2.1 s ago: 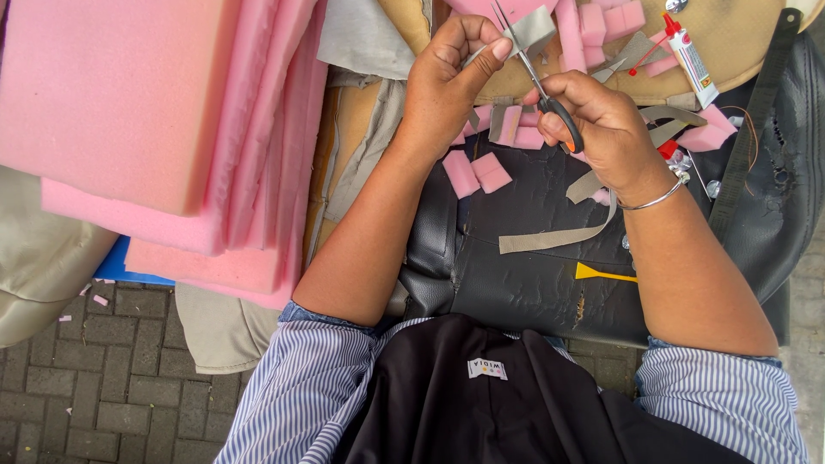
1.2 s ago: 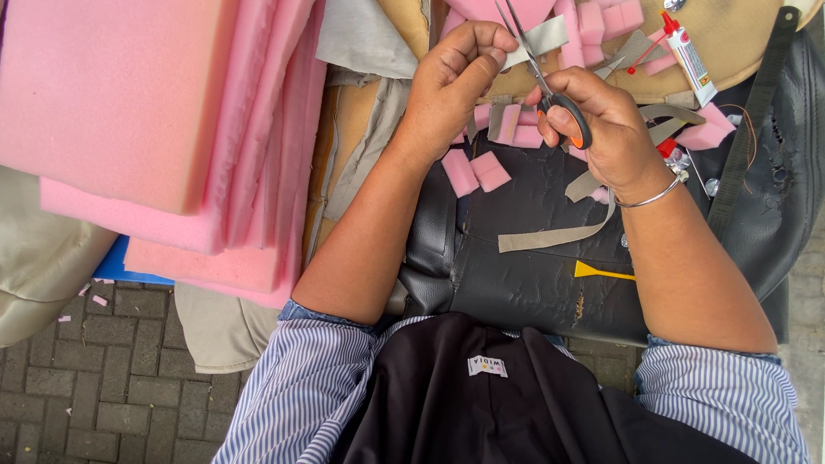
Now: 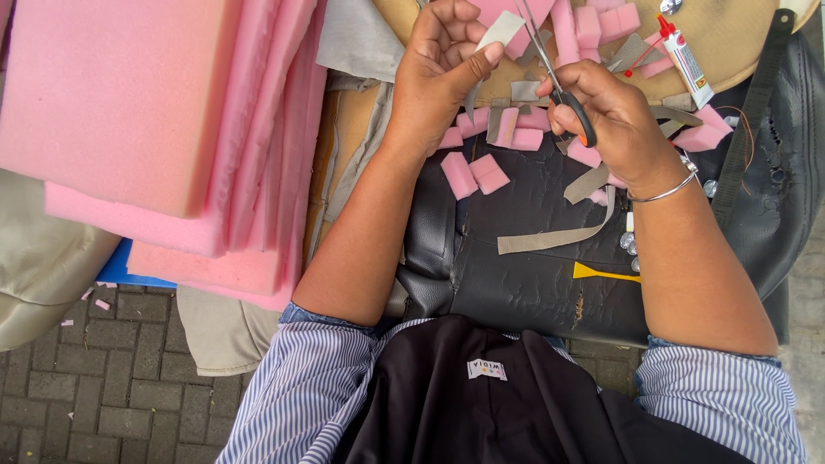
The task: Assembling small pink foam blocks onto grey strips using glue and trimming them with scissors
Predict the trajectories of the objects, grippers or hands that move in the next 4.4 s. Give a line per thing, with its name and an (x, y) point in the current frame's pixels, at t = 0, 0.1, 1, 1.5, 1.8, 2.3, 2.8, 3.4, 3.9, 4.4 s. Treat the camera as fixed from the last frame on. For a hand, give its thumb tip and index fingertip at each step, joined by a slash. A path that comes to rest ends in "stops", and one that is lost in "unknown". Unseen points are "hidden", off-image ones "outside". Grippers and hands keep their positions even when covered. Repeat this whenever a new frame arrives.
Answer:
black and orange scissors: (554, 80) (555, 83) (543, 90) (538, 94) (537, 98) (538, 100) (536, 101) (557, 66) (529, 83) (536, 79)
grey fabric strip: (494, 40) (492, 41) (505, 69) (494, 87) (500, 85) (492, 97) (495, 99) (467, 17) (493, 29) (515, 39)
left hand: (497, 50)/(477, 18) (496, 52)/(468, 14) (509, 65)/(506, 73) (505, 67)/(492, 84) (508, 74)/(498, 90) (510, 79)/(501, 92) (510, 82)/(503, 92) (444, 11)/(438, 6) (478, 32)/(475, 34) (492, 42)/(486, 47)
right hand: (558, 108)/(544, 94) (559, 115)/(544, 103) (553, 117)/(539, 105) (550, 121)/(539, 113) (549, 126)/(540, 115) (549, 125)/(534, 115) (546, 126)/(534, 118) (561, 91)/(538, 84) (530, 114)/(511, 109) (538, 107)/(520, 103)

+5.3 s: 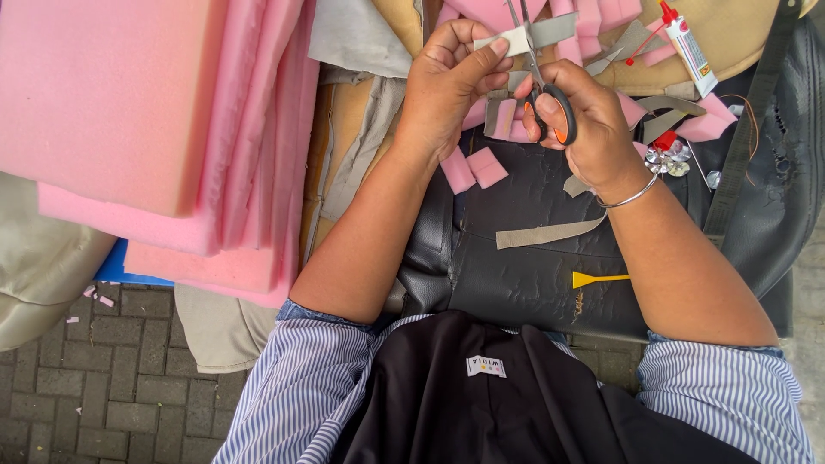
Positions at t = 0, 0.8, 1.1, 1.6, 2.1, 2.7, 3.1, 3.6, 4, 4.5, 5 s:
black and orange scissors: (538, 76) (587, 59) (591, 59) (561, 61) stops
grey fabric strip: (520, 39) (522, 46) (526, 50) (535, 63) (562, 55) (545, 77) (534, 86) (525, 87) (524, 83) (537, 79) (546, 72)
pink foam block with grey backing: (500, 117) (500, 117) (500, 117) (500, 117) (502, 129) (532, 101) (531, 105) (526, 103) (526, 101) (533, 91) (538, 79)
left hand: (503, 44)/(489, 45) (508, 50)/(505, 41) (513, 56)/(509, 49) (524, 66)/(521, 60) (489, 127)/(517, 105) (521, 120)/(528, 98) (519, 118)/(529, 96) (515, 117)/(528, 96) (514, 113)/(529, 92) (524, 102)/(536, 66) (537, 99)/(538, 58)
right hand: (542, 94)/(522, 96) (587, 93)/(606, 48) (590, 83)/(587, 34) (569, 70)/(564, 28) (567, 62)/(576, 57) (566, 71)/(557, 67) (569, 78)/(547, 79) (566, 78)/(533, 85) (562, 82)/(530, 83) (535, 106)/(544, 65) (547, 97)/(560, 57)

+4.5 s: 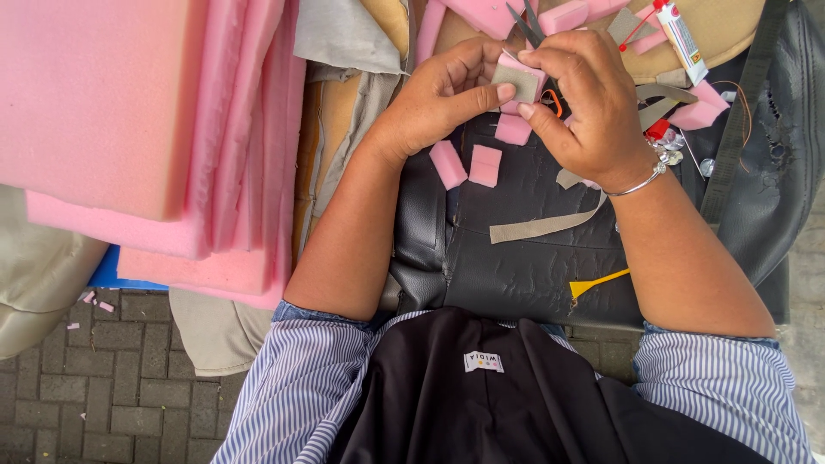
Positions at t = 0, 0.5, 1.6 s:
right hand: (522, 96)/(528, 54) (534, 87)/(545, 46) (557, 64)/(544, 66)

